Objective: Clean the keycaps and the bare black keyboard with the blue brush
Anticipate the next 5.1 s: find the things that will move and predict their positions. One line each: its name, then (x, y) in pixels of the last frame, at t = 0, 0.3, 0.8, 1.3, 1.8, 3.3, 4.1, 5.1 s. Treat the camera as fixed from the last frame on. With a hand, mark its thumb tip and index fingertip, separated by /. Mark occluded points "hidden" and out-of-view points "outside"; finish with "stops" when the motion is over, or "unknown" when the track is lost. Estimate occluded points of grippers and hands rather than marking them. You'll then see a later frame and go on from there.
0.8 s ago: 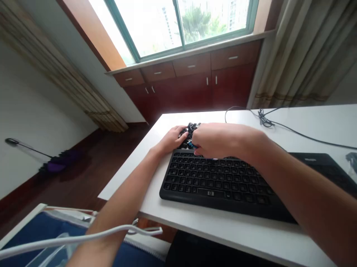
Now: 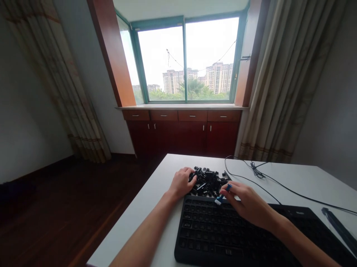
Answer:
small blue brush with white bristles: (224, 194) (232, 198) (234, 197) (230, 200) (234, 187) (238, 192) (241, 189) (241, 186)
left hand: (196, 176)/(197, 174) (195, 175)/(196, 175) (195, 174)/(196, 175) (194, 174)/(195, 175) (198, 172)/(199, 173) (225, 197)/(229, 198) (226, 200)/(229, 196) (225, 188)/(229, 185)
right hand: (224, 192)/(222, 199) (233, 200)/(227, 200) (235, 196)/(231, 197) (231, 198)/(228, 198) (234, 188)/(231, 189) (238, 192)/(236, 194) (240, 188)/(237, 190) (242, 182)/(236, 185)

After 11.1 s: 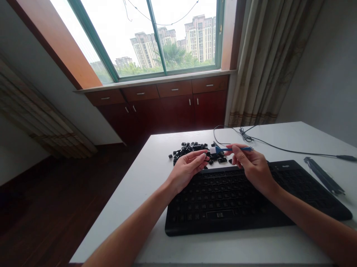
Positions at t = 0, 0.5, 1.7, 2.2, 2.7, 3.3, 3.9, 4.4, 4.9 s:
small blue brush with white bristles: (230, 149) (228, 153) (229, 152) (228, 153) (234, 152) (227, 163) (223, 167) (221, 169) (223, 162)
left hand: (207, 155)/(208, 152) (206, 153)/(209, 154) (210, 160)/(209, 155) (212, 161)/(210, 155) unknown
right hand: (231, 149)/(225, 148) (231, 151)/(222, 151) (234, 149)/(225, 150) (232, 153)/(224, 152) (233, 156)/(227, 152) (230, 168)/(222, 164) (227, 173)/(218, 169) (227, 173)/(217, 170) (230, 166)/(221, 163)

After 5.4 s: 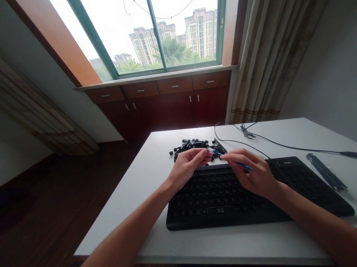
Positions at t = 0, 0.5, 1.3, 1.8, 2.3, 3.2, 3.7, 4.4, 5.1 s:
small blue brush with white bristles: (228, 159) (228, 162) (231, 150) (230, 147) (230, 148) (230, 147) (229, 150) (236, 145) (235, 146)
left hand: (208, 151)/(211, 151) (212, 157)/(208, 151) (214, 160)/(211, 152) unknown
right hand: (231, 164)/(222, 160) (230, 167)/(222, 162) (235, 146)/(227, 149) (231, 145)/(225, 145) (231, 145)/(224, 144) (233, 144)/(226, 144) (232, 145)/(224, 147) (237, 140)/(231, 142) (237, 141)/(231, 144)

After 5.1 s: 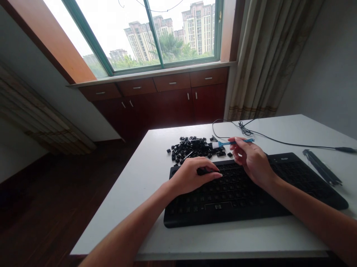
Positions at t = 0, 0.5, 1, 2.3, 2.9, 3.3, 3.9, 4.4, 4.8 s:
small blue brush with white bristles: (232, 142) (228, 144) (226, 147) (227, 149) (228, 149) (227, 151) (231, 145) (227, 148) (225, 150)
left hand: (221, 177)/(220, 173) (207, 151)/(207, 147) (212, 158)/(208, 151) (208, 151)/(205, 143) (209, 157)/(210, 149) (209, 157)/(210, 150) (209, 155)/(209, 151) (213, 160)/(210, 156) (215, 162)/(210, 158)
right hand: (235, 138)/(228, 140) (232, 140)/(224, 142) (228, 144)/(221, 146) (230, 147)/(223, 148) (230, 149)/(224, 147) (228, 152)/(221, 147) (231, 144)/(226, 141) (227, 147)/(222, 144) (226, 148)/(221, 146)

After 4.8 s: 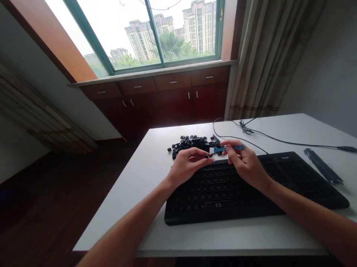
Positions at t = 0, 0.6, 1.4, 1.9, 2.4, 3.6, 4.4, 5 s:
small blue brush with white bristles: (225, 149) (229, 153) (227, 154) (226, 156) (227, 157) (225, 163) (224, 161) (224, 160)
left hand: (215, 161)/(210, 157) (214, 161)/(210, 155) (212, 158)/(208, 152) (210, 158)/(208, 152) (207, 157)/(208, 150) (205, 156)/(207, 149) (207, 157)/(208, 149) (208, 158)/(209, 148)
right hand: (226, 147)/(221, 145) (229, 153)/(223, 150) (228, 156)/(221, 152) (225, 159)/(218, 156) (225, 160)/(221, 156) (223, 166)/(216, 163) stops

